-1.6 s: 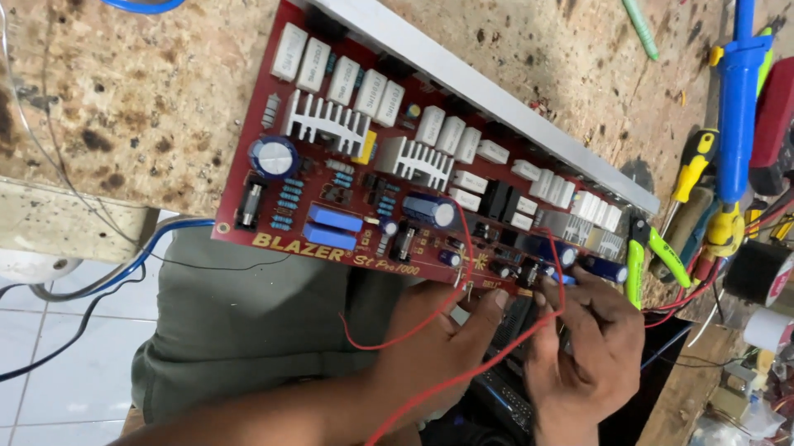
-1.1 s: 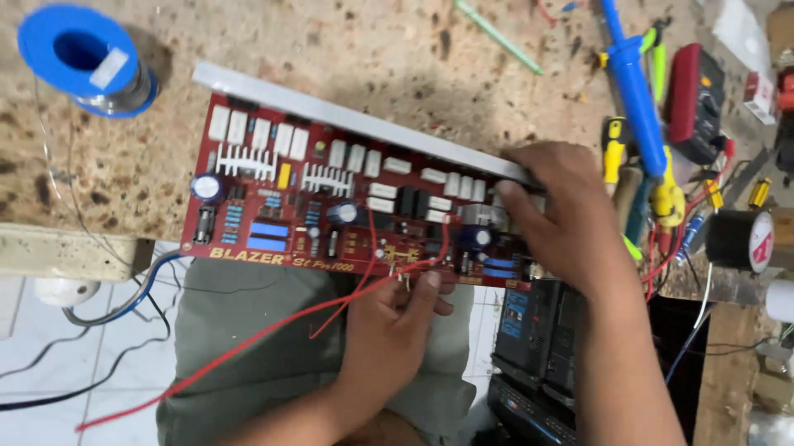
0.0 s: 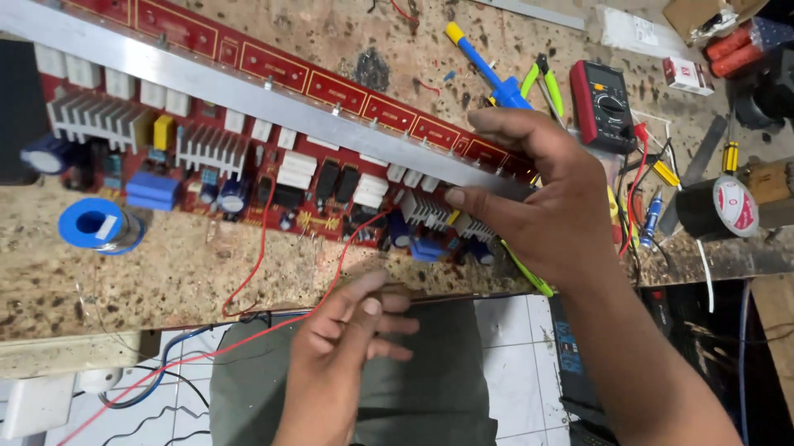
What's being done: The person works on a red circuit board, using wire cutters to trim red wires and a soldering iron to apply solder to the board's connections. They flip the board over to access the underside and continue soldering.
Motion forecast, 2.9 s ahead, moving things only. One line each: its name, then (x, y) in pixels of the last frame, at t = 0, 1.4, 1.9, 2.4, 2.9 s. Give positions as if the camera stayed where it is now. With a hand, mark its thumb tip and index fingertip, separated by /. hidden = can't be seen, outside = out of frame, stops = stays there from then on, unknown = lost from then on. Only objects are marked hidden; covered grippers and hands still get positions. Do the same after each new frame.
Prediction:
red circuit board: (279, 155) (307, 217) (313, 231) stops
left hand: (371, 303)/(386, 274) (303, 395)/(316, 364) (368, 219)/(379, 199) (390, 203)/(400, 178) (390, 202)/(405, 191)
right hand: (448, 197)/(477, 123) (409, 270)/(415, 269) (406, 308)/(409, 297) (404, 306)/(407, 301) (410, 305)/(406, 302)

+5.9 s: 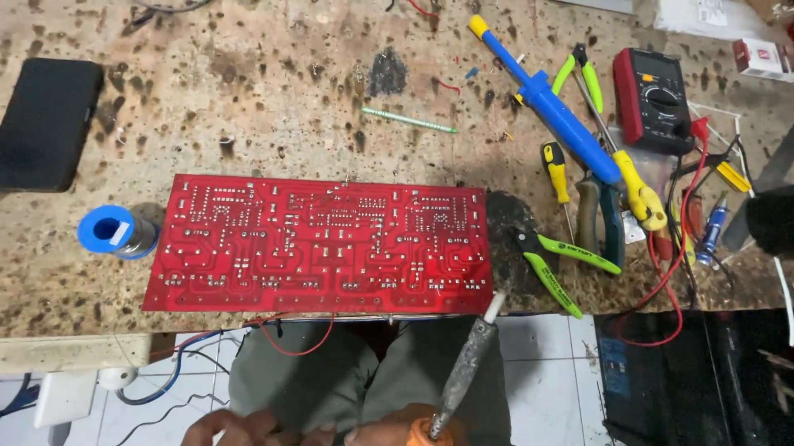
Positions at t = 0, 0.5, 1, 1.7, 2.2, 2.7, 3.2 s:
orange-handled soldering iron: hidden (587, 315) (542, 265) (535, 265) (532, 244) stops
thin solder wire strand: hidden (381, 270) (256, 266) (262, 258) (267, 258) (273, 259) (279, 254)
left hand: (327, 373)/(331, 365) (360, 286)/(363, 271) (377, 219)/(374, 218) (374, 218)/(375, 218) (384, 217)/(380, 212) (388, 227)/(390, 205) (395, 222)/(394, 203)

